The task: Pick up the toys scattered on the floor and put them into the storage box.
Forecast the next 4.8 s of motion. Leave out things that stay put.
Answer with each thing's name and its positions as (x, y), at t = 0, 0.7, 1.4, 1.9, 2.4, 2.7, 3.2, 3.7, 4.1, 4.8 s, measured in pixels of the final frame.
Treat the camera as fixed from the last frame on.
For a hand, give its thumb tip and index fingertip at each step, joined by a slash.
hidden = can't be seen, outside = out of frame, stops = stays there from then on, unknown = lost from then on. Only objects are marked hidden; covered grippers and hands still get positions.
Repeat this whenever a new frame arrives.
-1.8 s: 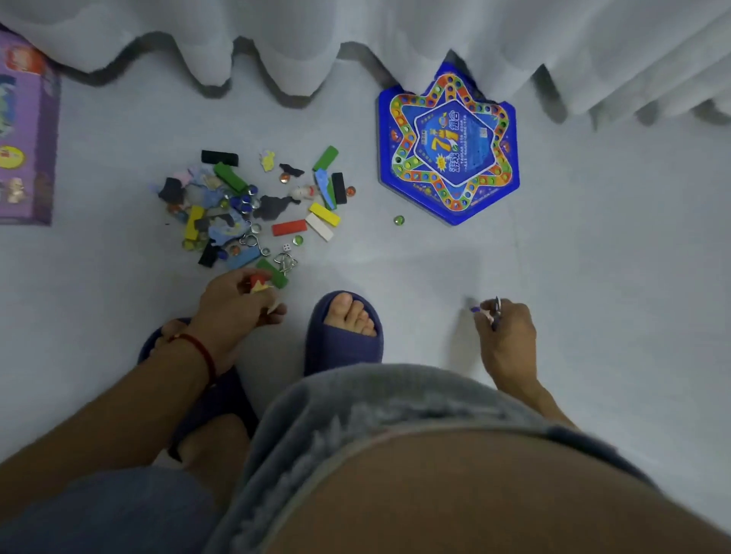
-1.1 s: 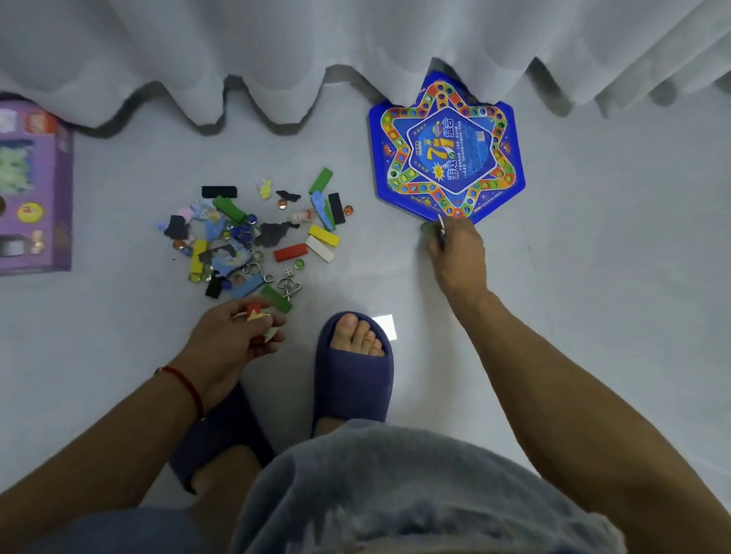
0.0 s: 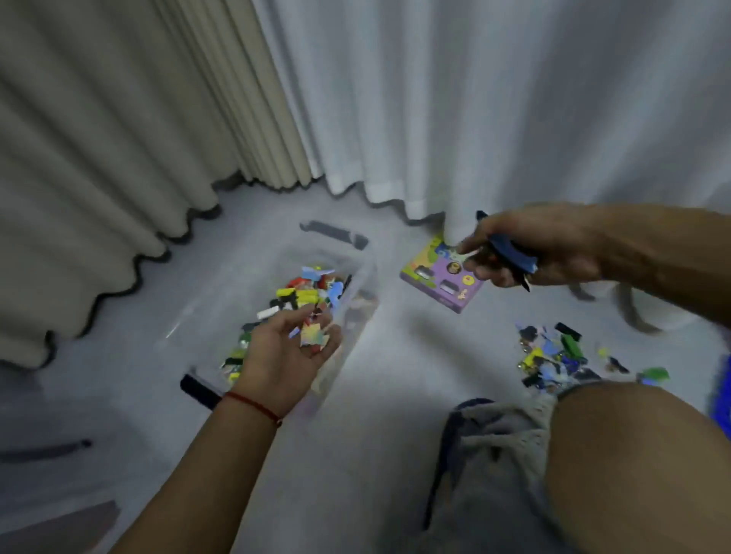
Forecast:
green block with metal puzzle: (572, 421) (572, 421) (572, 421) (565, 414) (587, 431) (602, 442) (510, 418) (346, 243) hidden hidden
left hand: (317, 313)/(323, 310) (366, 245)/(377, 245) (538, 432)/(538, 427) (532, 431)/(533, 425) (537, 437)/(536, 432) (537, 429)/(545, 429) (515, 400)/(528, 408) (344, 222)/(358, 221) (277, 242)/(282, 253) (552, 343)/(552, 346)
right hand: (467, 249)/(464, 256) (579, 272)/(576, 282) (567, 429)/(598, 408) (565, 418)/(576, 405) (611, 447)/(616, 430) (605, 426)/(593, 427) (528, 397)/(518, 419) (458, 249)/(441, 250) (458, 294)/(445, 296) outside/(722, 413)

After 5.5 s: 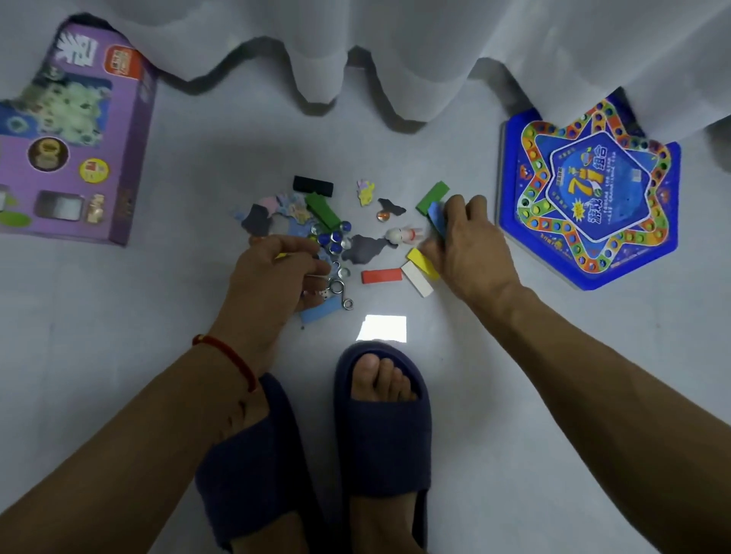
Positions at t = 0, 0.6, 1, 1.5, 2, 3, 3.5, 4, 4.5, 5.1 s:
blue cutout with green and black blocks: (437, 218) (328, 278) (307, 289) (294, 297) (290, 299) outside hidden hidden hidden hidden
green block: (432, 198) (432, 198) (437, 204) (427, 215) (381, 210) hidden hidden hidden hidden hidden
small white figurine: (402, 235) (402, 235) (402, 235) (413, 225) hidden hidden hidden hidden hidden hidden
black block: (313, 186) (313, 186) (313, 186) (313, 186) (313, 186) (313, 186) (313, 186) (313, 186) (309, 186) (300, 157)
dark gray and pink cutouts: (257, 219) (257, 219) (257, 219) (257, 219) (257, 219) (257, 219) (257, 219) (257, 219) (257, 219) (251, 181)
left hand: (306, 260)/(318, 253) (331, 240)/(358, 241) (309, 245)/(323, 275) (299, 243)/(298, 286) (291, 246)/(294, 288) outside unknown
right hand: (426, 229)/(451, 210) (315, 281)/(319, 262) (436, 211)/(438, 197) (402, 233)/(419, 215) (373, 202)/(393, 182) unknown

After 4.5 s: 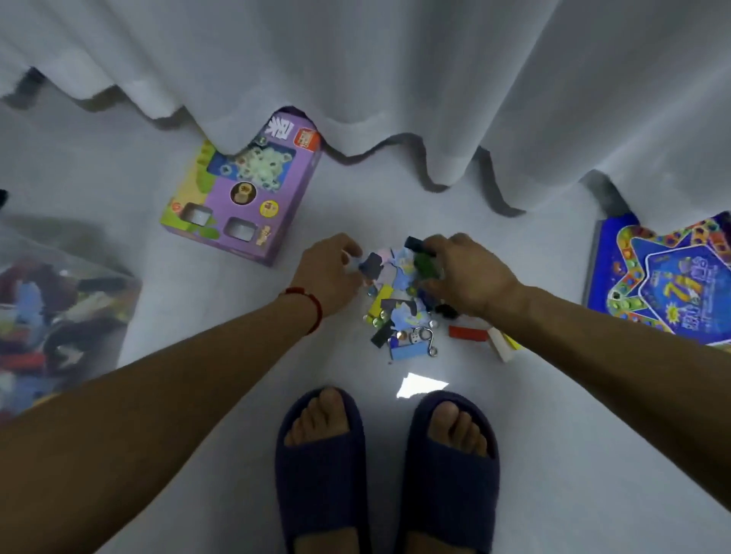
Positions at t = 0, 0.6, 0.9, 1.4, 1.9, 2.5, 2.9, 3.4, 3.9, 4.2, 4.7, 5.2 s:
black block: (418, 246) (411, 221) (405, 224) (401, 237) (433, 212) outside hidden hidden hidden hidden hidden hidden
dark gray and pink cutouts: (371, 265) (372, 233) (373, 237) (372, 238) (352, 227) outside hidden hidden hidden hidden hidden hidden
handful of glass marbles: hidden hidden hidden hidden hidden hidden hidden (435, 294) (435, 294) (435, 294) (323, 327) (323, 322)
left hand: (361, 275)/(358, 258) (376, 235)/(368, 229) (380, 252)/(365, 229) (385, 246)/(364, 236) (369, 233)/(360, 234) outside outside (341, 309)/(346, 294) (363, 290)/(373, 281) (357, 283)/(374, 282) (328, 292)/(348, 300) (322, 286)/(345, 292)
right hand: (418, 284)/(425, 245) (403, 233)/(412, 210) (391, 254)/(409, 217) (402, 244)/(405, 236) (423, 230)/(423, 223) outside outside (489, 293)/(490, 261) (472, 263)/(469, 256) (453, 257)/(449, 252) (361, 289)/(360, 259) (342, 278)/(341, 270)

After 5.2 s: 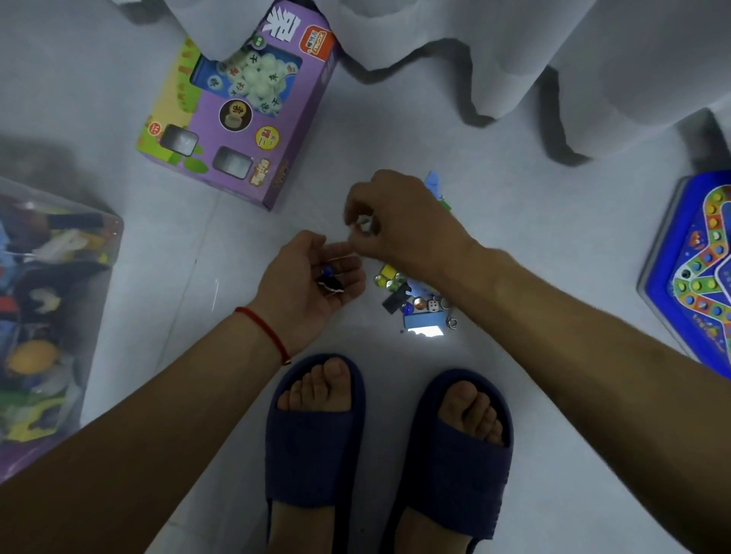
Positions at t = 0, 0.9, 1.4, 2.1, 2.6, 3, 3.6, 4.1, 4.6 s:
handful of glass marbles: (329, 279) (345, 299) (374, 297) (315, 309) outside hidden hidden hidden hidden
yellow block: hidden hidden hidden hidden hidden hidden (540, 312) (424, 354) (386, 353)
white block: (532, 323) (532, 323) (532, 323) (532, 323) (531, 322) (530, 321) (529, 319) (412, 360) (377, 361)
red block: (494, 305) (494, 305) (494, 305) (494, 305) (494, 305) (494, 305) (494, 305) (494, 305) (501, 320)
blue seal cutout with dark back: (487, 273) (487, 273) (487, 273) (487, 273) (487, 273) (487, 273) (487, 273) (487, 273) (505, 300)
left hand: (329, 240)/(356, 250) (356, 263)/(375, 278) (384, 262)/(410, 272) (291, 276)/(324, 290) outside unknown
right hand: (353, 233)/(352, 223) (465, 262)/(454, 245) (407, 281)/(399, 256) (409, 249)/(415, 254) unknown

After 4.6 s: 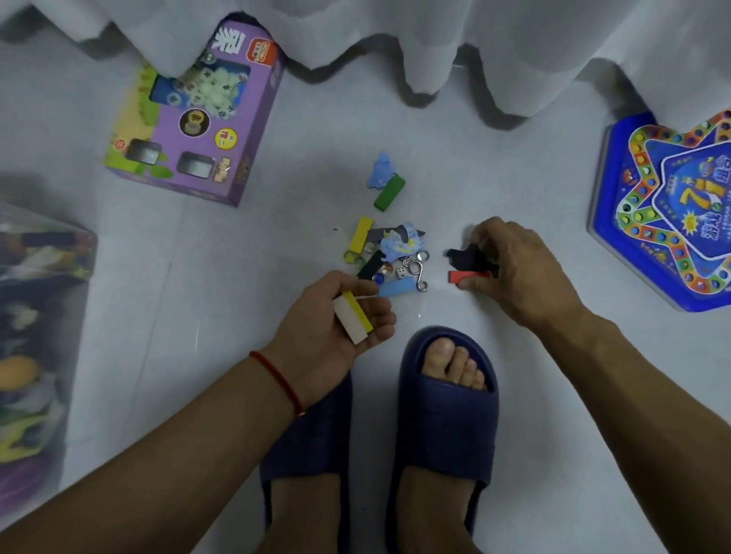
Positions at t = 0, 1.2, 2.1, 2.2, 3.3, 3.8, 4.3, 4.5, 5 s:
yellow block: (358, 311) (345, 337) outside outside hidden hidden hidden hidden hidden
red block: (468, 276) hidden outside outside hidden hidden hidden hidden hidden
blue seal cutout with dark back: (469, 258) (335, 340) outside outside hidden hidden hidden hidden hidden
metal ring puzzle: (418, 276) (418, 276) (418, 276) (418, 276) (418, 276) (425, 263) (332, 310) (327, 312) (358, 304)
blue and yellow animal cutout: (401, 242) (401, 242) (401, 242) (401, 242) (401, 242) (401, 242) (386, 247) (389, 242) (361, 268)
left hand: (361, 281)/(382, 292) (331, 297)/(345, 301) outside outside (356, 280)/(355, 248) (354, 286)/(357, 261) (338, 276)/(360, 289) (334, 279)/(356, 290) (345, 261)/(382, 266)
right hand: (459, 287)/(475, 247) (405, 308)/(407, 280) (86, 316)/(84, 301) (44, 317)/(30, 318) (402, 282)/(435, 249) (432, 270)/(435, 263) (393, 245)/(391, 218) (397, 251)/(392, 227) (359, 278)/(367, 263)

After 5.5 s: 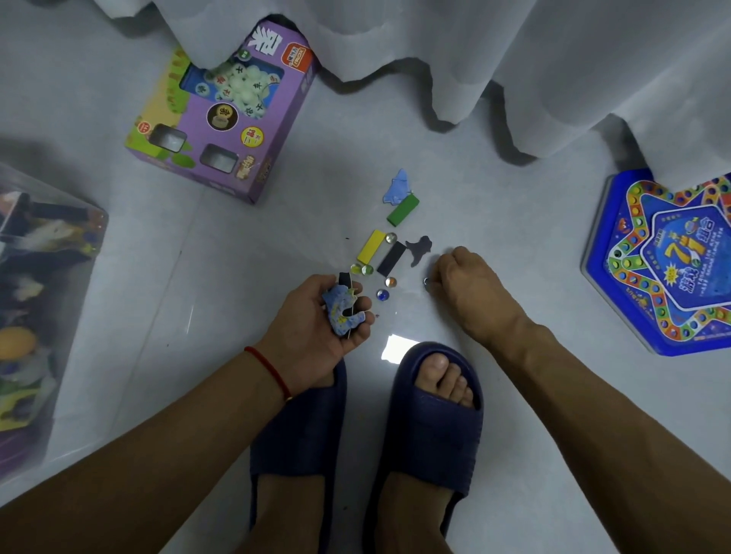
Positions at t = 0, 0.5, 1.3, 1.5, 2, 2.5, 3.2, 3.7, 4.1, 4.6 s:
blue and yellow animal cutout: (342, 308) (339, 311) (344, 311) (343, 309) (333, 310) outside hidden hidden hidden hidden
small dark gray cutout: (418, 249) (418, 249) (418, 249) (419, 249) (474, 283) hidden hidden hidden hidden hidden
green block: (403, 209) (403, 209) (403, 209) (403, 209) (403, 209) (403, 209) (403, 209) (403, 209) (404, 213) (437, 224)
yellow block: (371, 246) (371, 246) (371, 246) (371, 246) (371, 246) (371, 246) (371, 246) (373, 243) (367, 241) (339, 231)
left hand: (340, 280)/(361, 291) (336, 281)/(359, 293) (339, 282)/(363, 295) (339, 278)/(364, 290) (327, 279)/(358, 279) outside outside (365, 258)/(363, 240) (355, 249)/(361, 236) (336, 237)/(339, 243)
right hand: (434, 278)/(440, 276) (441, 281)/(443, 268) (437, 272)/(443, 261) (440, 241)/(433, 245) (467, 281)/(469, 295) unknown

